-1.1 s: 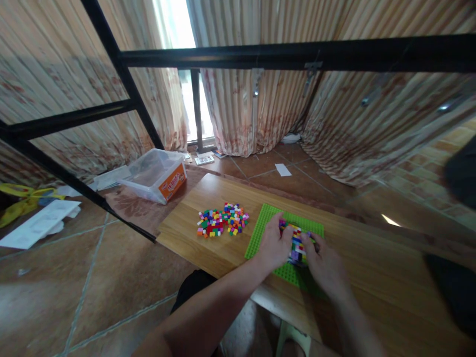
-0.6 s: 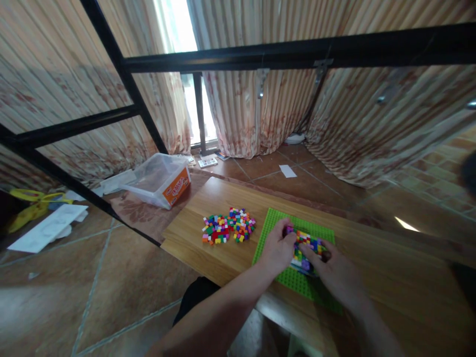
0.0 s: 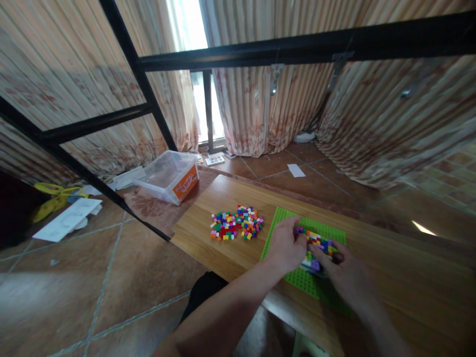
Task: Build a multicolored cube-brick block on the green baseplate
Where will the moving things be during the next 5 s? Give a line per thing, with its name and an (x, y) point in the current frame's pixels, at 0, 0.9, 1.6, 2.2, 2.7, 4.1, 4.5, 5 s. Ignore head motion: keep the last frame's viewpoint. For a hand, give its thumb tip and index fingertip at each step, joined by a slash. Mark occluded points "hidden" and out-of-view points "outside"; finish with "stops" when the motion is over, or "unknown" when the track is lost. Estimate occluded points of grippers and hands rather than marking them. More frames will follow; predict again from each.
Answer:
left hand: (302, 234)/(302, 219) (242, 226)/(249, 229) (271, 220)/(269, 225) (293, 221)/(300, 221) (291, 222)/(299, 223) (297, 225)/(300, 226) stops

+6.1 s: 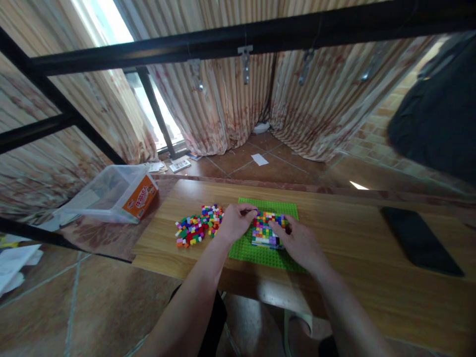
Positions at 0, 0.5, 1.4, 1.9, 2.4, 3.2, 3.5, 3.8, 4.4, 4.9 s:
small dark blue brick: hidden hidden hidden hidden (250, 219) (256, 220) (262, 214) (259, 210) stops
right hand: (271, 221)/(278, 220) (272, 222)/(279, 220) (272, 222)/(280, 220) (273, 221)/(278, 221) (267, 222)/(259, 219) (259, 224)/(253, 223) (266, 215)/(261, 217) (262, 207)/(259, 210) (259, 209)/(256, 213) (263, 207)/(258, 208)

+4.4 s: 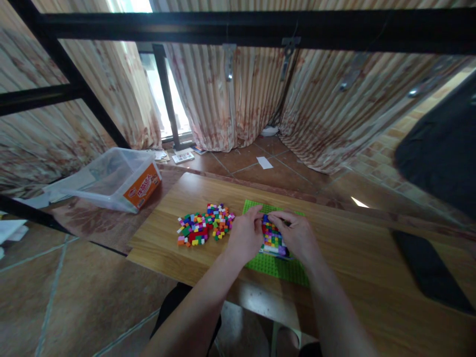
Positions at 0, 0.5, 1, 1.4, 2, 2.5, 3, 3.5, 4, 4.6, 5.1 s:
small teal green brick: hidden hidden hidden hidden (233, 228) (244, 226) (270, 221) stops
left hand: (258, 221)/(265, 207) (256, 222)/(264, 207) (215, 197)/(213, 187) (209, 195)/(206, 189) (210, 193)/(208, 189) (216, 192)/(213, 189) (229, 196)/(227, 194) (242, 209)/(245, 211) (241, 210)/(244, 215) (246, 213)/(250, 216) (247, 215)/(251, 218)
right hand: (270, 216)/(265, 219) (275, 215)/(268, 214) (244, 241)/(235, 239) (235, 237)/(228, 228) (233, 229)/(230, 227) (246, 229)/(243, 228) (272, 221)/(270, 221) stops

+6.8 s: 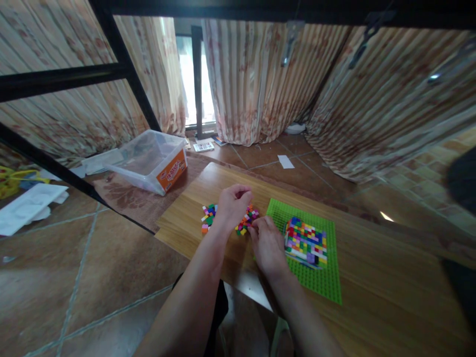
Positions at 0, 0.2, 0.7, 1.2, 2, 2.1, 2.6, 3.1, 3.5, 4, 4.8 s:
small orange brick: hidden (253, 222) (286, 216) (296, 220) (301, 220) stops
small magenta brick: hidden hidden hidden hidden hidden hidden hidden hidden (293, 220) (311, 222) (301, 223)
left hand: (251, 195)/(254, 193) (262, 199)/(262, 202) (289, 221)/(286, 218) (299, 224)/(296, 223) (284, 226)/(291, 220) (285, 228)/(294, 221) (284, 229)/(296, 224) (286, 224)/(293, 219) (296, 222)/(298, 213) (284, 219)/(289, 215) (286, 229)/(294, 234)
right hand: (252, 225)/(249, 229) (258, 223)/(253, 225) (288, 220)/(285, 216) (302, 222)/(294, 220) (307, 221)/(297, 220) (307, 220)/(297, 220) (303, 220)/(295, 221) (308, 221)/(300, 219) (300, 224)/(292, 218) (313, 222)/(309, 222) (301, 222)/(301, 219)

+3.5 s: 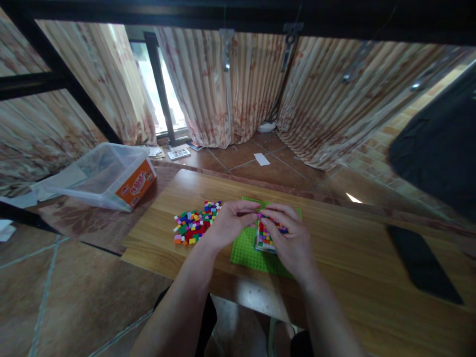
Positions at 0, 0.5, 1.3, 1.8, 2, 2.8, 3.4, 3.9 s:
green baseplate with multicolored brick block: (269, 236) (269, 236) (269, 236) (269, 236) (271, 237) (280, 246) stops
small magenta brick: (260, 216) (277, 215) (271, 218) (270, 219) hidden hidden hidden hidden
left hand: (262, 218)/(264, 209) (254, 217)/(259, 211) (257, 226)/(265, 229) (257, 228)/(260, 237) (265, 237)/(267, 230) (252, 226)/(262, 223) (210, 194)/(212, 187) (209, 195)/(212, 189)
right hand: (266, 219)/(259, 215) (279, 215)/(276, 215) (269, 217)/(270, 213) (267, 218)/(267, 215) (283, 209)/(275, 211) (289, 213)/(282, 230) (237, 227)/(230, 226) (221, 239)/(215, 233)

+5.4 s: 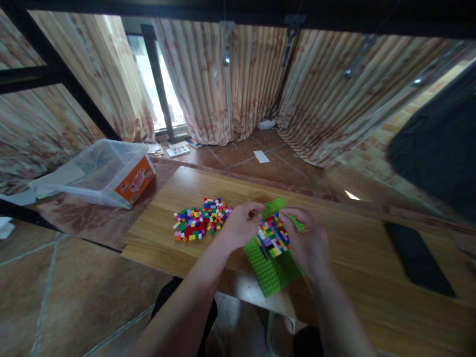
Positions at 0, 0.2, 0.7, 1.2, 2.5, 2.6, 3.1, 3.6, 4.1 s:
left hand: (259, 216)/(268, 211) (266, 220)/(275, 215) (268, 221)/(280, 219) (268, 220)/(279, 218) (269, 221)/(282, 218) (269, 221)/(281, 218) (262, 216)/(271, 217) (206, 224)/(218, 218) (210, 221)/(214, 221)
right hand: (284, 215)/(279, 214) (278, 216)/(274, 215) (280, 215)/(273, 212) (278, 215)/(273, 212) (277, 212)/(275, 212) (276, 212)/(274, 212) (280, 213)/(277, 215) (288, 211)/(284, 213) (292, 209)/(287, 211)

